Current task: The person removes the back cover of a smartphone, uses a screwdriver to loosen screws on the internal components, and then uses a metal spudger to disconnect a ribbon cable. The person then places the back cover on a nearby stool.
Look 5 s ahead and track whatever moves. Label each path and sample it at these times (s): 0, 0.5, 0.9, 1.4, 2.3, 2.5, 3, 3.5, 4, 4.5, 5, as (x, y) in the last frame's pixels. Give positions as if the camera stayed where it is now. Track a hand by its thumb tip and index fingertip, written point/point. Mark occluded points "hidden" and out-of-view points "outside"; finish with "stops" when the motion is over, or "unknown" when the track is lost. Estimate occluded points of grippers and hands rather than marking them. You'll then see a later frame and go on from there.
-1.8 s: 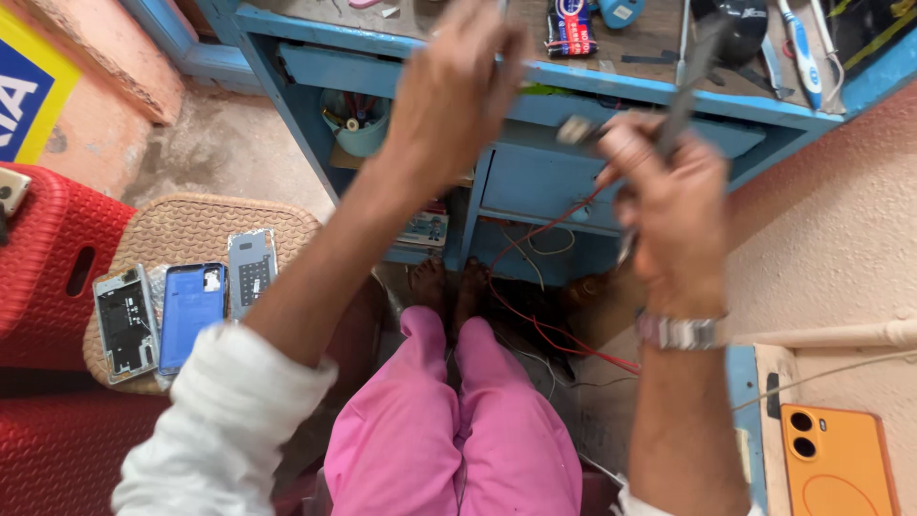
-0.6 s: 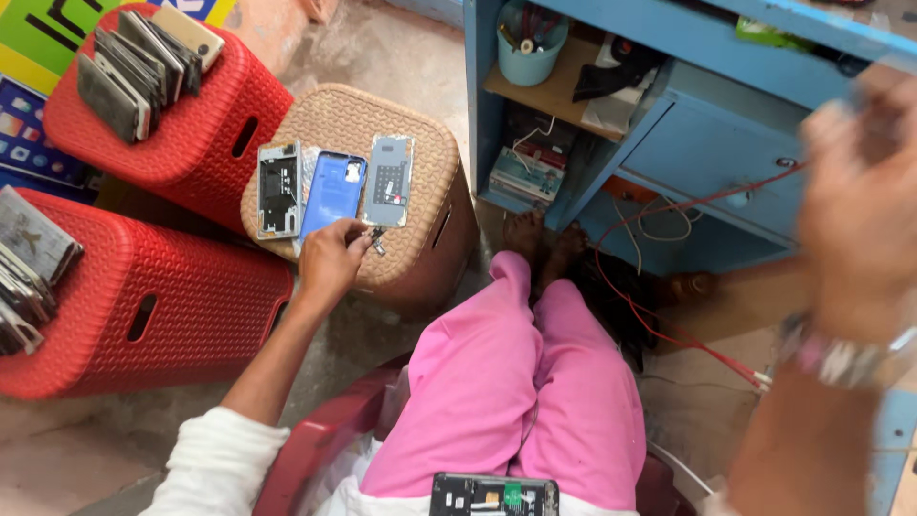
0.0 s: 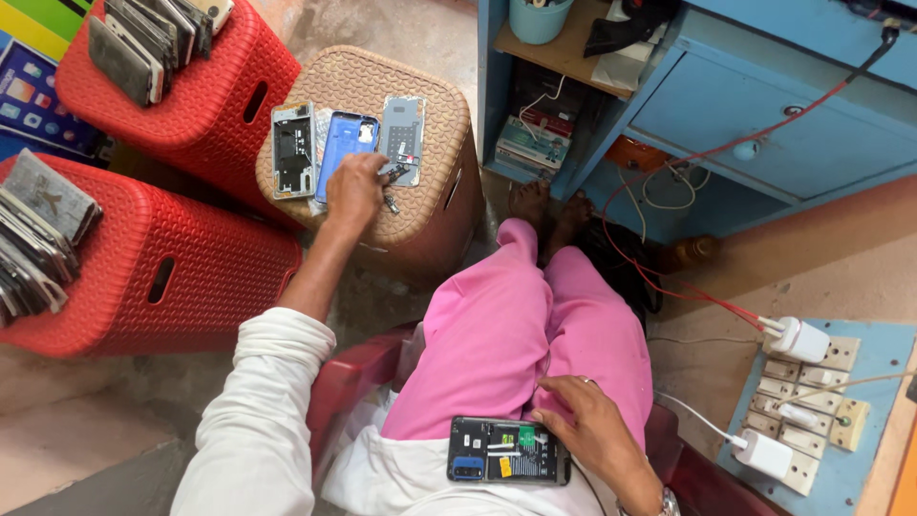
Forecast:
opened black smartphone: (509, 450) (509, 450) (503, 459) (430, 387) (426, 385) (427, 385) (414, 386) (409, 387) (406, 389) stops
thin black cable: (590, 487) (590, 487) (594, 474) (598, 458) (588, 386) outside outside outside outside outside outside
left hand: (389, 169)/(390, 154) (487, 427)/(503, 387) (506, 486)/(516, 445) (427, 419)/(443, 394) (430, 404)/(444, 388) (430, 404)/(444, 389) (417, 411)/(429, 391) (415, 409)/(428, 391) (413, 410)/(427, 390) (412, 411)/(426, 390) (410, 417)/(427, 392)
right hand: (536, 414)/(542, 384) (575, 425)/(574, 404) (566, 487)/(576, 477) (650, 497)/(650, 473) (615, 376)/(608, 363) (844, 480)/(822, 465) outside outside outside outside outside

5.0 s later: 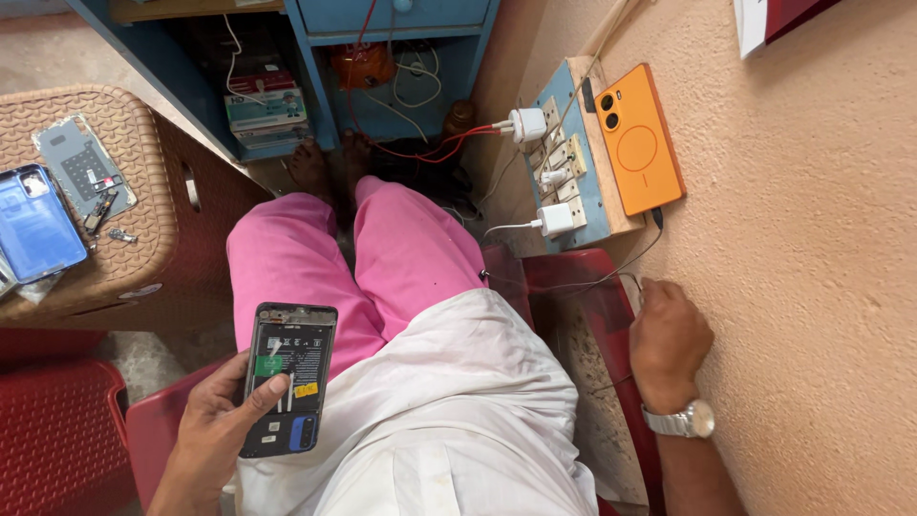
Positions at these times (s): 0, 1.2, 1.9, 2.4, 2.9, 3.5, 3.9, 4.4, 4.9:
opened black smartphone: (287, 380) (380, 340) (464, 280) (325, 239) (402, 258) (429, 263) (454, 266) (446, 260) (437, 237)
blue phone back cover: (32, 225) (32, 225) (31, 201) (273, 252) (376, 294) (404, 300) (428, 300) (424, 297) (417, 275)
tan woven plastic stool: (86, 212) (86, 212) (86, 212) (86, 212) (86, 212) (74, 198) (84, 191) (77, 177) (86, 171)
left hand: (280, 382)/(288, 355) (335, 345)/(340, 331) (21, 233)/(28, 250) (261, 294)/(257, 302) (146, 217)/(149, 217) (213, 278)/(213, 273) (212, 270)/(210, 267) (198, 252)/(196, 254) (142, 336)/(139, 330)
right hand: (649, 296)/(643, 285) (409, 324)/(395, 333) (469, 255)/(454, 266) (331, 216)/(314, 225) (407, 234)/(390, 245) (438, 238)/(421, 251) (461, 243)/(443, 252) (451, 237)/(436, 241) (439, 212)/(426, 217)

